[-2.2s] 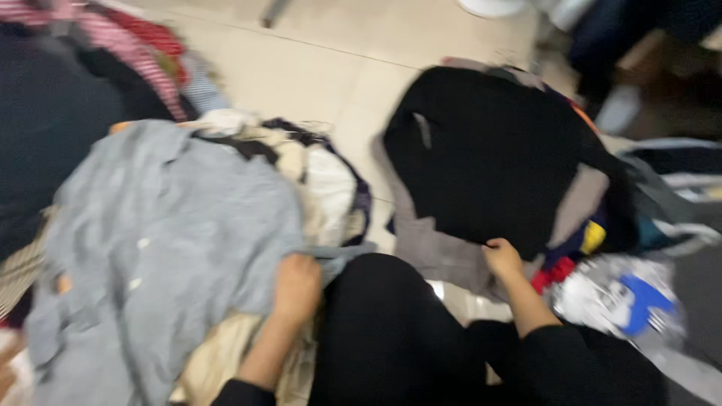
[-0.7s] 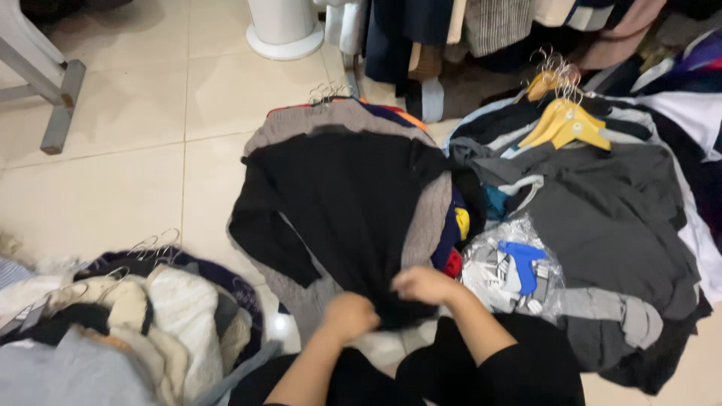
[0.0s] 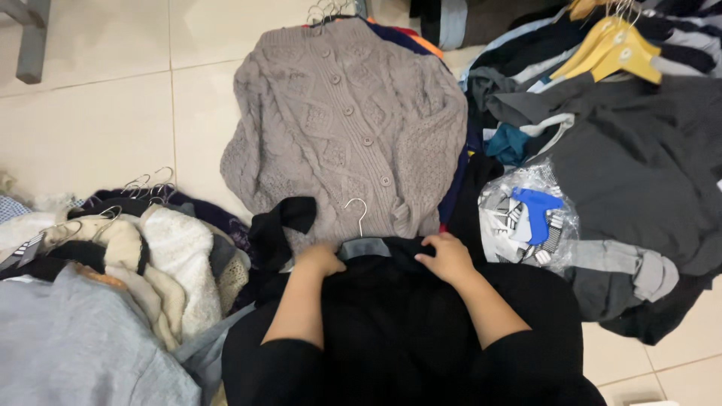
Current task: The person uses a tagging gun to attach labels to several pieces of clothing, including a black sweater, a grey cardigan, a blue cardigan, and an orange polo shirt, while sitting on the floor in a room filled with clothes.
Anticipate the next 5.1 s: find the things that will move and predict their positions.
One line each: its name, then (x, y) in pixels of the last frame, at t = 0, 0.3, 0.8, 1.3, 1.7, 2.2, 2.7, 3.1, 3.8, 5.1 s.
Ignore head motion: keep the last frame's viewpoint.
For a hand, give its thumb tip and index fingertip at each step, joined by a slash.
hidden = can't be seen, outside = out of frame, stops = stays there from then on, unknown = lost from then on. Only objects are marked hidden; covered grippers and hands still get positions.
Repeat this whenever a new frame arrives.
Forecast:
black sweater on a hanger: (378, 304) (385, 287) (384, 273) (382, 292) (377, 303) (381, 295) (389, 289) (392, 295) (401, 294) (406, 287)
blue tagging gun: (536, 211) (536, 211) (536, 211) (536, 211) (536, 211) (536, 211) (536, 211) (536, 211) (565, 195) (415, 179)
left hand: (347, 272)/(337, 260) (354, 238)/(351, 222) (337, 224)/(335, 225) (351, 230)/(351, 231) (369, 236)/(367, 237) (353, 234)/(349, 228) (367, 240)/(369, 228) (346, 233)/(354, 233) (350, 241)/(358, 234) (357, 242)/(367, 243)
right hand: (420, 263)/(425, 251) (430, 248)/(429, 237) (432, 223)/(431, 211) (406, 265)/(403, 247) (393, 261)/(388, 260) (413, 235)/(419, 232) (430, 221)/(429, 216) (579, 211)/(581, 207) (540, 217)/(552, 217) (514, 216)/(517, 227)

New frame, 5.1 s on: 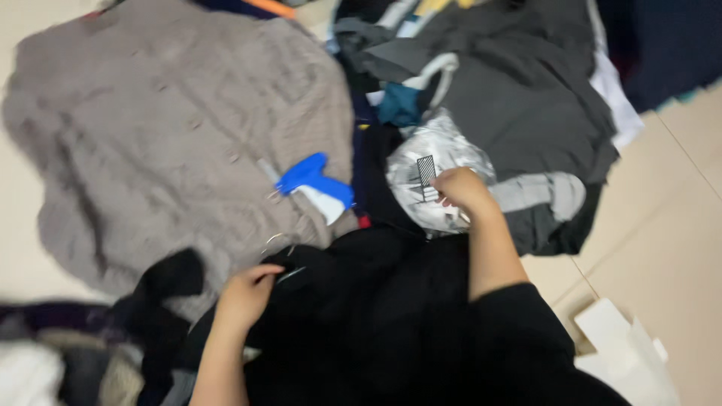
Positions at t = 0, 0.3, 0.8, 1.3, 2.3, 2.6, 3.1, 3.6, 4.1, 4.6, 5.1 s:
black sweater on a hanger: (344, 310) (329, 347) (315, 348) (319, 341) (317, 354) (317, 356) (317, 347) (314, 356) (313, 361) (308, 366) (308, 367)
blue tagging gun: (314, 184) (314, 184) (314, 184) (324, 187) (319, 251) (320, 249) (308, 266) (305, 273) (313, 257) stops
black and white striped tag: (428, 178) (323, 228) (280, 265) (271, 265) (287, 278) (283, 269) (277, 298) (268, 306) (286, 288) stops
left hand: (270, 282)/(283, 277) (286, 301)/(296, 299) (279, 267)/(282, 272) (270, 265)/(276, 262) (288, 271)/(290, 272) (283, 271)/(289, 271) (264, 272)/(266, 250) (272, 267)/(259, 242) (266, 268)/(255, 247) stops
right hand: (432, 188)/(438, 198) (335, 244)/(337, 251) (305, 246)/(310, 247) (326, 217)/(341, 210) (309, 264)/(300, 262) (311, 269)/(299, 248) (311, 300)/(276, 270) (313, 297)/(273, 276) (316, 263)/(292, 273) (309, 269)/(285, 277) (313, 269)/(286, 278)

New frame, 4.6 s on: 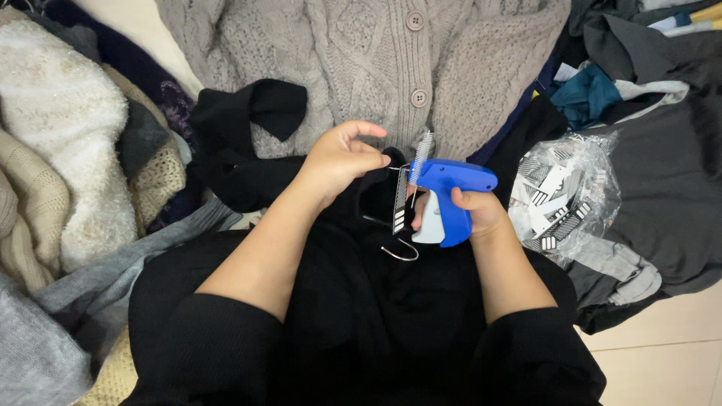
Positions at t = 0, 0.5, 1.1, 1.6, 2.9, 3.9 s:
blue tagging gun: (447, 192) (446, 192) (440, 196) (441, 191) (487, 172) (474, 185)
black and white striped tag: (400, 203) (399, 204) (393, 207) (397, 199) (439, 140) (430, 140)
left hand: (386, 167)/(385, 141) (388, 170)/(388, 142) (388, 178)/(388, 152) (393, 177)/(401, 156) (375, 156)/(383, 150) (403, 171)/(410, 159)
right hand: (452, 202)/(411, 191) (453, 204)/(407, 192) (444, 206)/(399, 196) (454, 192)/(401, 189) (504, 172)/(460, 141) (499, 184)/(460, 143)

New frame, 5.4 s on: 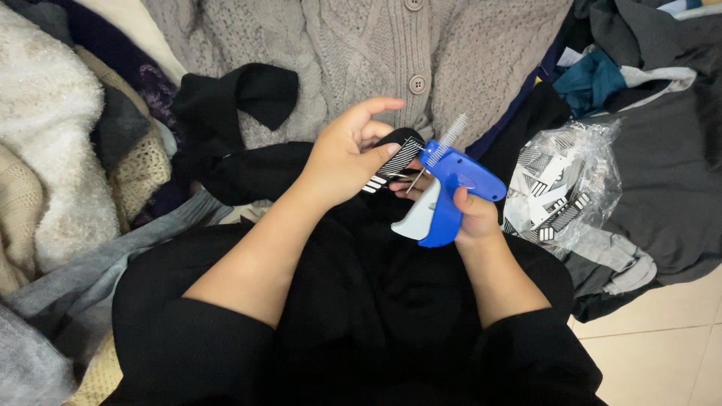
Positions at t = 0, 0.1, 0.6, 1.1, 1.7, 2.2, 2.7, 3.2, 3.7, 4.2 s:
black sweater on a hanger: (372, 276) (372, 277) (367, 278) (368, 279) (372, 273) (391, 263) (398, 290) (440, 209) (551, 343) hidden
blue tagging gun: (451, 189) (450, 190) (444, 198) (441, 199) (456, 184) (604, 188) (579, 202) stops
black and white striped tag: (391, 166) (390, 168) (390, 188) (392, 203) (388, 183) (376, 163) (382, 178) (651, 29) hidden hidden
left hand: (399, 158)/(403, 110) (399, 155)/(397, 104) (401, 170)/(405, 132) (400, 186)/(403, 158) (393, 153)/(391, 148) (350, 130)/(347, 114) (377, 199)/(369, 178) (341, 223)/(214, 177) (235, 252)/(240, 224) unknown
right hand: (467, 200)/(415, 170) (465, 201)/(416, 169) (459, 211)/(417, 178) (438, 215)/(413, 213) (460, 189)/(429, 194) (603, 191)/(624, 205) (445, 231)/(454, 219) (630, 254)/(644, 244) outside unknown

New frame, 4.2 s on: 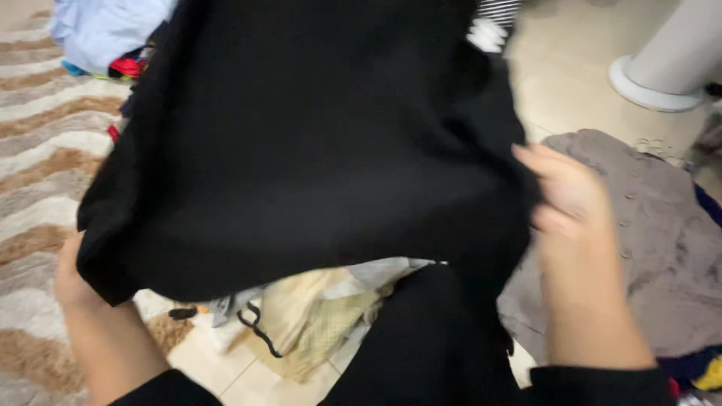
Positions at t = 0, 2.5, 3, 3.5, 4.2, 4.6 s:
black sweater on a hanger: (305, 141) (371, 212) stops
right hand: (512, 157)/(504, 139) (458, 389)/(480, 357) (456, 392)/(478, 359) (458, 388)/(480, 358) (472, 392)/(497, 371) (458, 387)/(478, 362)

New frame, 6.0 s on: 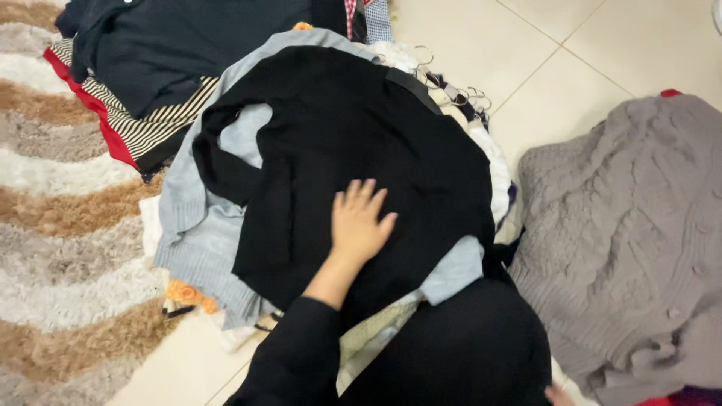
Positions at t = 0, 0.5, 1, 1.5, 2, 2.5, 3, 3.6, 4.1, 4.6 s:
black sweater on a hanger: (355, 175) (355, 175) (356, 189) (412, 158) (513, 60) (552, 28) (552, 22) (552, 22) outside outside
pile of clothes with light blue cardigan: (316, 209) (326, 207) (329, 201) (378, 188) (468, 107) (507, 69) (496, 70) (492, 62) (496, 50) (530, 22)
left hand: (393, 220)/(382, 194) (229, 239)/(193, 226) (236, 248)/(204, 228) (320, 240)/(308, 225) (449, 109)/(408, 95) (448, 91)/(422, 72) (396, 285)/(388, 255) (395, 270)/(398, 257) unknown
right hand: outside/(537, 375) (434, 326)/(443, 285) (375, 298)/(372, 233) (462, 238)/(475, 176) (563, 117)/(566, 84) (570, 126)/(571, 100) (517, 236)/(546, 238) (477, 200)/(527, 187) (504, 123)/(508, 132) (570, 238)/(616, 218)

